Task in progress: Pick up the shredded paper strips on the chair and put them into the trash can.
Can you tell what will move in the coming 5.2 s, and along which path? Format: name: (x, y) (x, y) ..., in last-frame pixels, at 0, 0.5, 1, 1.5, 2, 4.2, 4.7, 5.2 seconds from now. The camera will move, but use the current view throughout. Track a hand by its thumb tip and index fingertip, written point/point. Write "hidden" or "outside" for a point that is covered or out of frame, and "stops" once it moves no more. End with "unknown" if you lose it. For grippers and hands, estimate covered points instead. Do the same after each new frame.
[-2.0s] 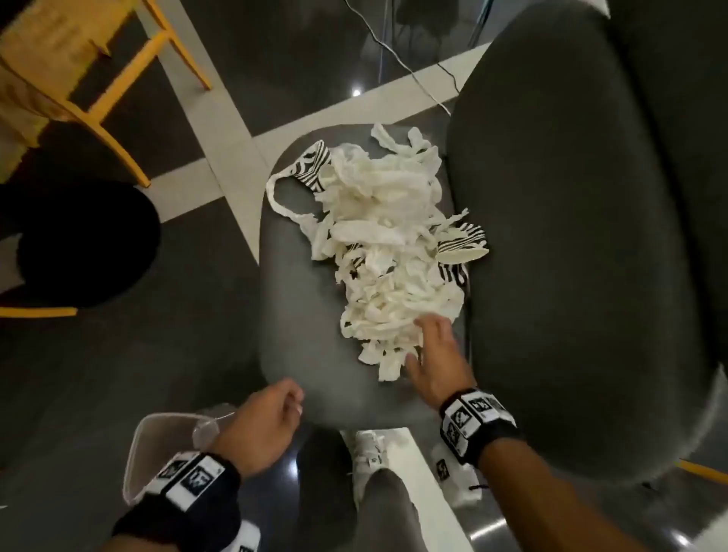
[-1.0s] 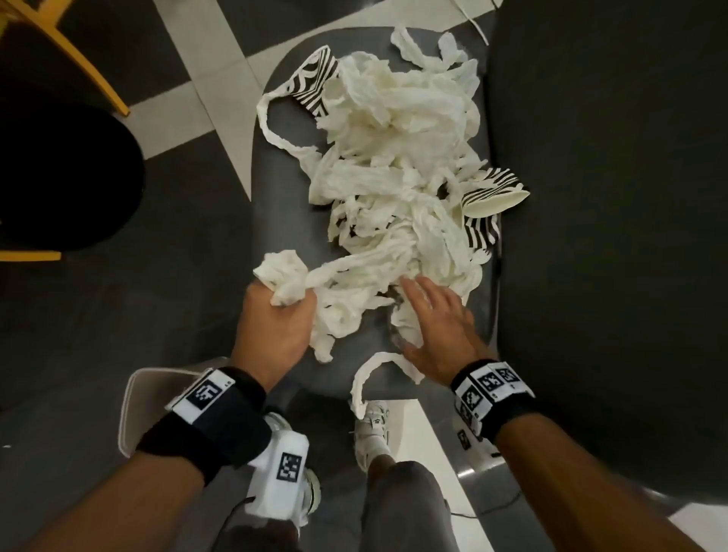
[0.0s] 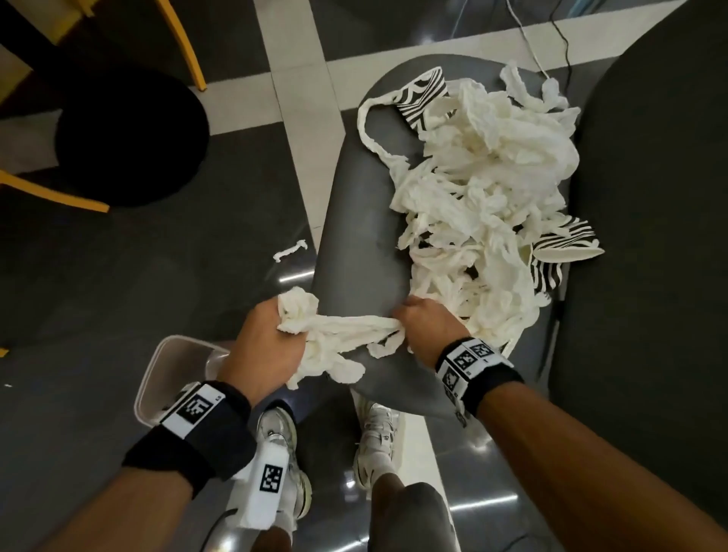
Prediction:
beige plastic trash can: (182, 376) (182, 376) (182, 376) (182, 376) (182, 376) (159, 358) (161, 352) (168, 340)
first bunch of white paper strips: (324, 336) (248, 338) (89, 436) (174, 398) (151, 354) stops
small clump of white paper strips: hidden hidden (207, 340) (232, 314) (232, 314) (232, 314) (249, 317) (258, 330)
left hand: (299, 323)/(308, 330) (232, 352)/(232, 343) (67, 435)/(94, 417) (173, 417)/(149, 398) (161, 419)/(150, 380) (98, 389)/(87, 379) (107, 385)/(92, 376) (117, 375)/(98, 366)
right hand: (412, 328)/(389, 310) (219, 357)/(214, 365) (68, 431)/(59, 424) (167, 396)/(167, 374) (195, 379)/(169, 362) unknown

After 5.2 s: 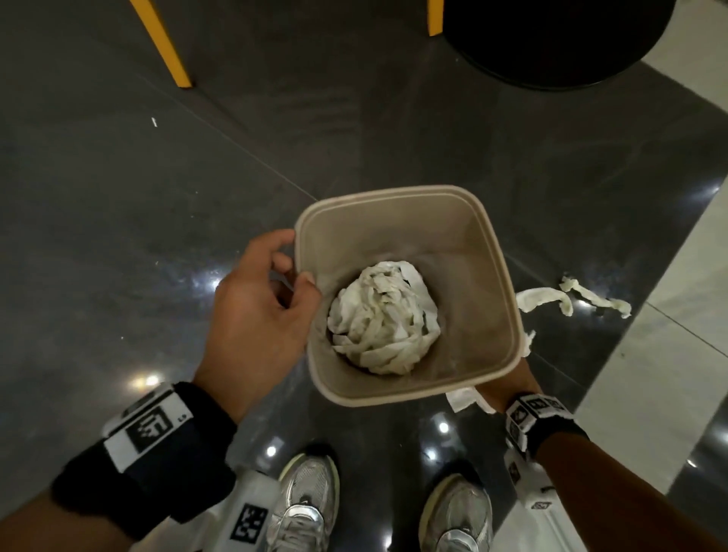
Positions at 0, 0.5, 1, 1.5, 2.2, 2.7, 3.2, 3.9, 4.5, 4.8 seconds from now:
beige plastic trash can: (409, 294) (423, 286) (422, 289) (422, 290) (396, 353) (437, 250) (485, 190) (460, 411) (516, 495) (516, 495)
small clump of white paper strips: (489, 381) (552, 282) (556, 283) (566, 283) (363, 346) hidden hidden hidden hidden hidden
white plastic spoon: hidden (540, 247) (548, 243) (597, 251) (571, 219) (571, 219) hidden hidden hidden hidden
left hand: (307, 276)/(304, 236) (328, 262)/(327, 218) (331, 264)/(329, 215) (332, 263)/(332, 219) (312, 352)/(320, 334) (345, 239)/(347, 221) (394, 181)/(391, 164) (364, 375)/(369, 356) outside/(654, 485) unknown
right hand: (473, 364)/(475, 350) (510, 302)/(539, 281) (531, 300)/(545, 285) (555, 294)/(571, 293) (348, 372)/(371, 319) (577, 201)/(567, 206) (547, 256)/(568, 242) (436, 409)/(437, 381) unknown

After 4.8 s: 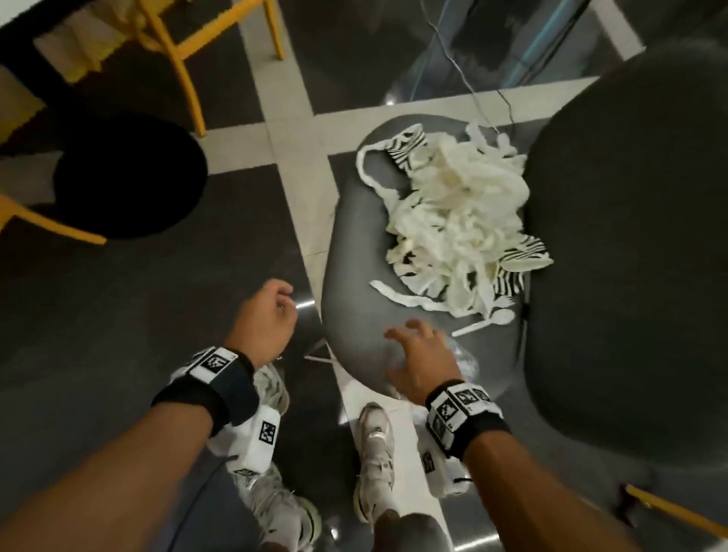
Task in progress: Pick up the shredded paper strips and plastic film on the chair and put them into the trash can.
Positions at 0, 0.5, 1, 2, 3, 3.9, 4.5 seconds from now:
second bunch of white paper strips: (444, 262) (444, 262) (445, 256) (399, 278) (202, 333) (215, 378) (216, 383)
crumpled clear plastic film: (455, 364) (457, 333) (429, 329) (412, 289) (216, 375) (185, 400) (165, 417)
left hand: (290, 302)/(294, 292) (467, 298)/(470, 262) (454, 279)/(442, 237) (394, 276)/(394, 263) (193, 335)/(209, 339) (220, 394)/(218, 378) (201, 396)/(204, 376)
right hand: (388, 369)/(385, 339) (494, 338)/(484, 297) (469, 317)/(468, 313) (414, 291)/(419, 286) (198, 352)/(205, 344) (227, 401)/(236, 363) (251, 364)/(244, 348)

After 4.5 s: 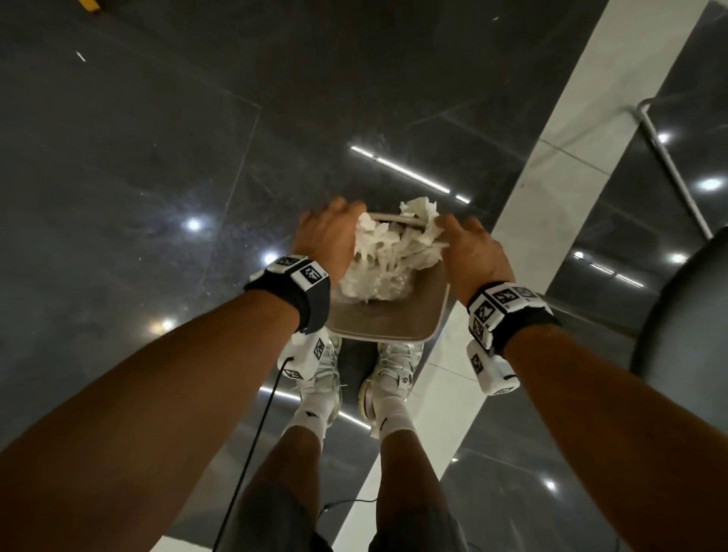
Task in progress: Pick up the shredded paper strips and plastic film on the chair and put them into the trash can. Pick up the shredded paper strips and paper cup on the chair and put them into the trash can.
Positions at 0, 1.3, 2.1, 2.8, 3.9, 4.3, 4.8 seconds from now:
beige plastic trash can: (384, 282) (386, 279) (358, 171) (361, 153) (517, 247) stops
second bunch of white paper strips: (387, 245) (349, 170) (349, 170) (349, 170) (349, 170) hidden hidden
small white paper scrap: hidden (427, 207) (427, 207) (454, 161) outside hidden hidden
left hand: (346, 236)/(362, 213) (350, 237)/(351, 222) (281, 181)/(282, 162) (289, 159)/(298, 139) outside outside outside
right hand: (439, 252)/(439, 220) (419, 327)/(429, 267) (471, 175)/(470, 164) (478, 139)/(479, 134) outside outside outside

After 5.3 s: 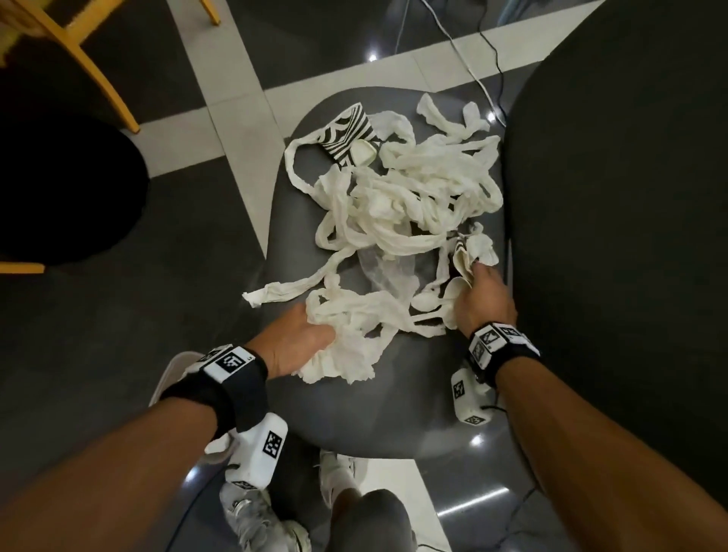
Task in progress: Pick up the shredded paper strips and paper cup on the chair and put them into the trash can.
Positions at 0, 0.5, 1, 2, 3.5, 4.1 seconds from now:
third bunch of white paper strips: (347, 330) (278, 376) (137, 421) (160, 411) hidden hidden
zebra-striped paper cup: (469, 259) (360, 347) (204, 445) (231, 420) stops
fourth bunch of white paper strips: (409, 196) (409, 196) (409, 196) (409, 196) (382, 242) (363, 254)
left hand: (330, 337)/(340, 332) (260, 399)/(285, 378) (139, 433)/(150, 418) (170, 362)/(170, 343) (338, 212)/(353, 208) (326, 212)/(344, 211)
right hand: (471, 288)/(470, 269) (349, 358)/(347, 343) (181, 424)/(195, 402) (221, 383)/(211, 390) (435, 228)/(437, 214) (365, 238)/(363, 201)

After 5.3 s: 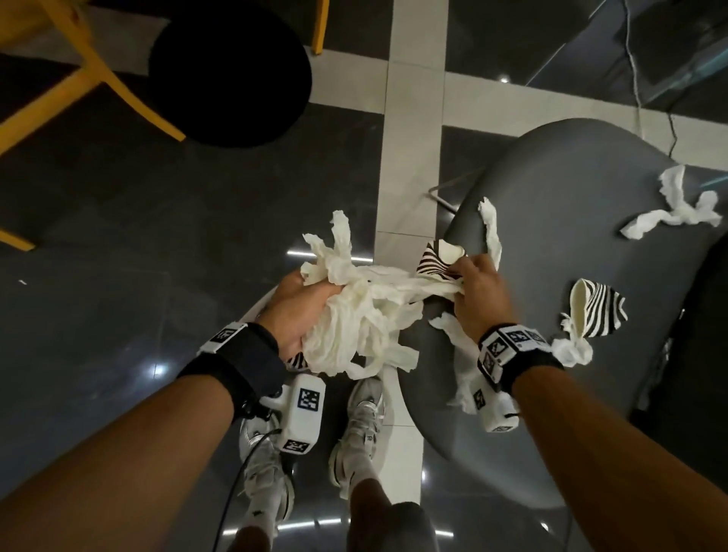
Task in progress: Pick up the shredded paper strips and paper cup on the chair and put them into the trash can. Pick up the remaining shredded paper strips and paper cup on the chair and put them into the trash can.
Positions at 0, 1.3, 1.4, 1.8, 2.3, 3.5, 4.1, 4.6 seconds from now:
fourth bunch of white paper strips: (358, 313) (278, 331) (278, 330) (271, 326) (281, 323) hidden hidden hidden
zebra-striped paper cup: (440, 261) (301, 309) (301, 309) (301, 309) hidden hidden hidden hidden
zebra-striped paper cup: (597, 308) hidden hidden hidden hidden (595, 321) (614, 316) (608, 304)
twisted white paper strips: (677, 208) (677, 208) (677, 208) (677, 208) (677, 208) (677, 208) (696, 207) (611, 255)
left hand: (351, 282)/(355, 277) (271, 337)/(274, 328) (268, 342)/(271, 330) (267, 371)/(265, 368) (288, 348)/(289, 350) (628, 254)/(611, 256) (660, 235)/(660, 235) (574, 255)/(578, 265)
right hand: (463, 289)/(451, 271) (283, 379)/(286, 338) (291, 358)/(292, 349) (288, 330)/(294, 328) (310, 327)/(306, 315) (581, 355)/(585, 315) (596, 349)/(589, 310) (599, 338)/(590, 310)

